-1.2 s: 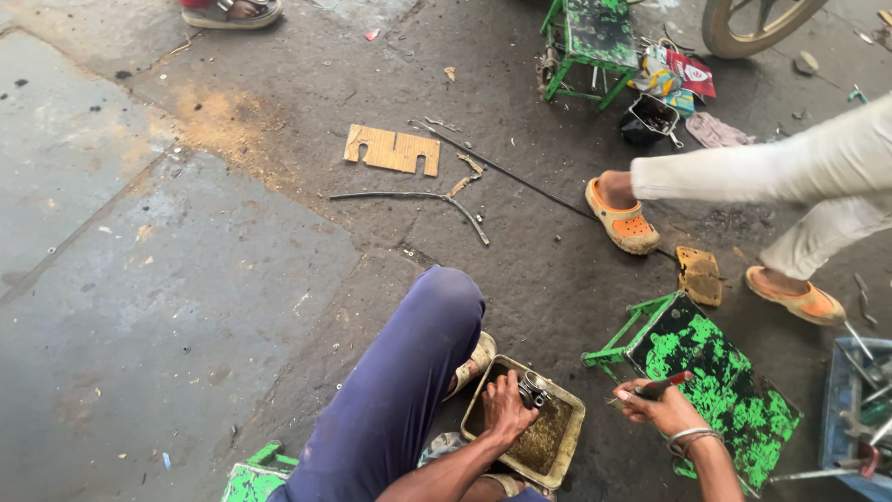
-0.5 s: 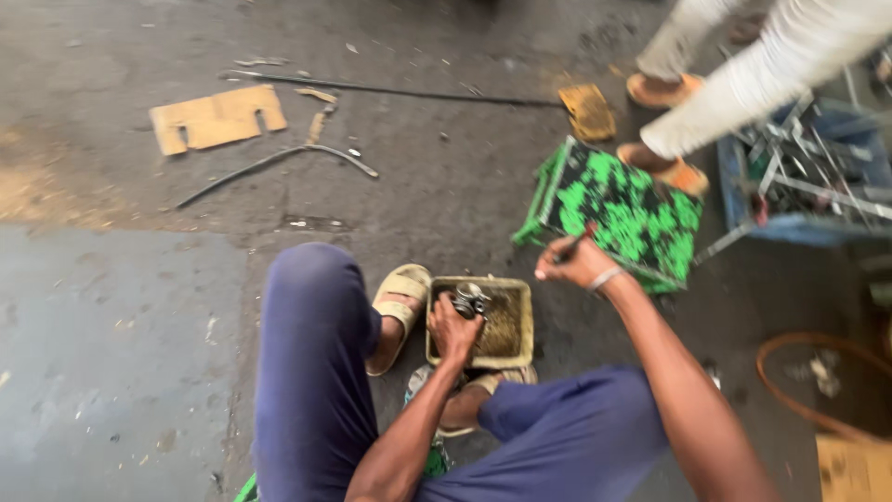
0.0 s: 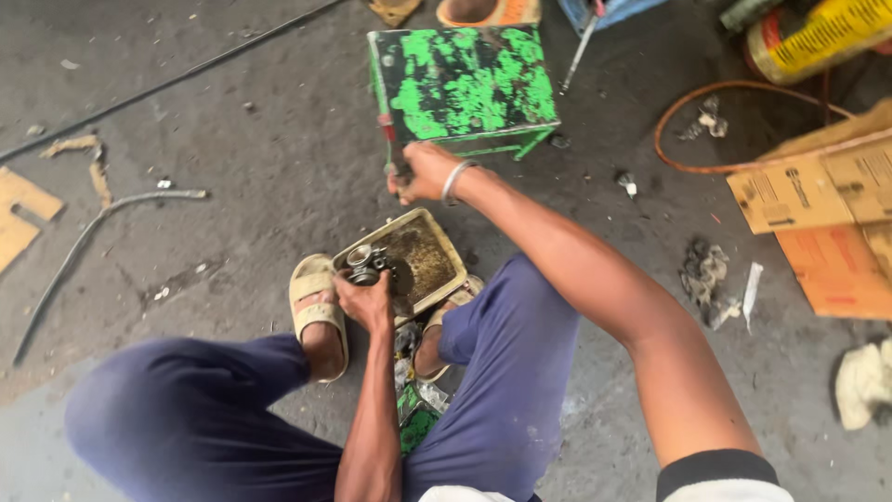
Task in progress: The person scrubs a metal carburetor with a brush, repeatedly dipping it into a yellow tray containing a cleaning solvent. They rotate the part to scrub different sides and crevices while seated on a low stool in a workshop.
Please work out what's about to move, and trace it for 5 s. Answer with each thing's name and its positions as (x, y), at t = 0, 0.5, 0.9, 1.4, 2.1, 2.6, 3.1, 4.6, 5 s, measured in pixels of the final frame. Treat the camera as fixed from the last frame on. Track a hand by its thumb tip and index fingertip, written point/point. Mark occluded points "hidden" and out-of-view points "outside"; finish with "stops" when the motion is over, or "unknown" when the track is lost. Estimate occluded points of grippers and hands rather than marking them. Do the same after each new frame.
metal carburetor: (367, 265) (359, 267) (349, 270) (346, 275) (333, 264) hidden hidden (355, 265) (355, 264)
brush with red-tipped handle: (394, 151) (372, 134) (347, 135) (330, 132) (335, 111) (330, 108) (344, 120) (400, 144) (396, 140)
left hand: (384, 272)/(346, 272) (377, 277)/(339, 275) (368, 275)/(330, 275) (365, 273)/(325, 272) (353, 251)/(305, 253) unknown
right hand: (399, 195)/(395, 181) (388, 188)/(397, 185) (369, 183)/(379, 181) (366, 175)/(368, 161) (362, 172)/(367, 153) (356, 156)/(360, 138) (371, 161)/(372, 154) (403, 182)/(402, 178) (410, 185)/(406, 177)

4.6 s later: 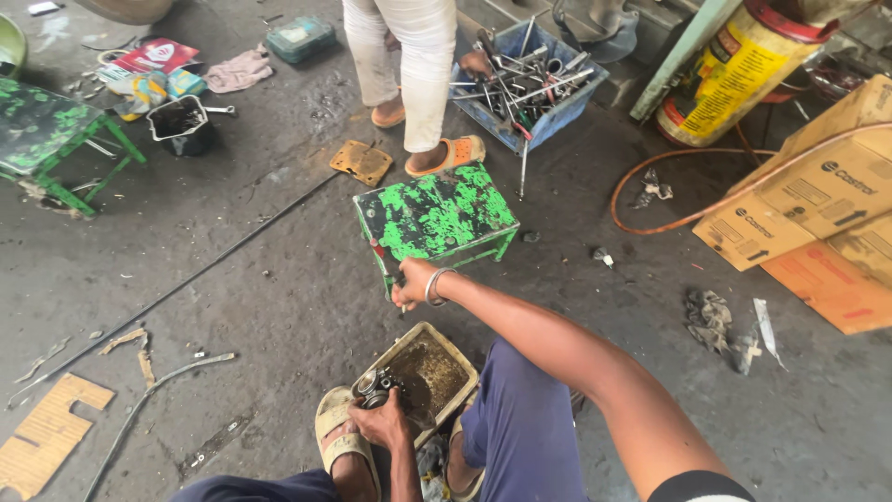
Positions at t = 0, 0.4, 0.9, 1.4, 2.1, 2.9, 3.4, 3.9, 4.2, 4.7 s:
metal carburetor: (374, 389) (373, 388) (372, 386) (388, 374) (383, 390) (375, 411) (380, 425) (404, 420) (411, 415) (412, 415)
brush with red-tipped handle: (392, 271) (388, 268) (394, 269) (423, 246) (449, 270) (440, 406) (456, 414) (447, 360) (458, 355) (466, 367)
left hand: (394, 390)/(360, 400) (393, 388)/(359, 399) (390, 383)/(354, 396) (405, 372)/(374, 386) (394, 384)/(367, 406) (379, 415)/(353, 428) (373, 431)/(354, 445) (397, 423)/(380, 429) (406, 418)/(391, 421) (411, 417)/(392, 416)
right hand: (400, 301)/(399, 298) (406, 302)/(402, 297) (399, 303)/(398, 295) (419, 285)/(415, 280) (447, 308)/(444, 304) (427, 410)/(417, 397) (438, 412)/(434, 407) (417, 384)/(417, 378) (426, 378)/(426, 373) (428, 385)/(429, 384)

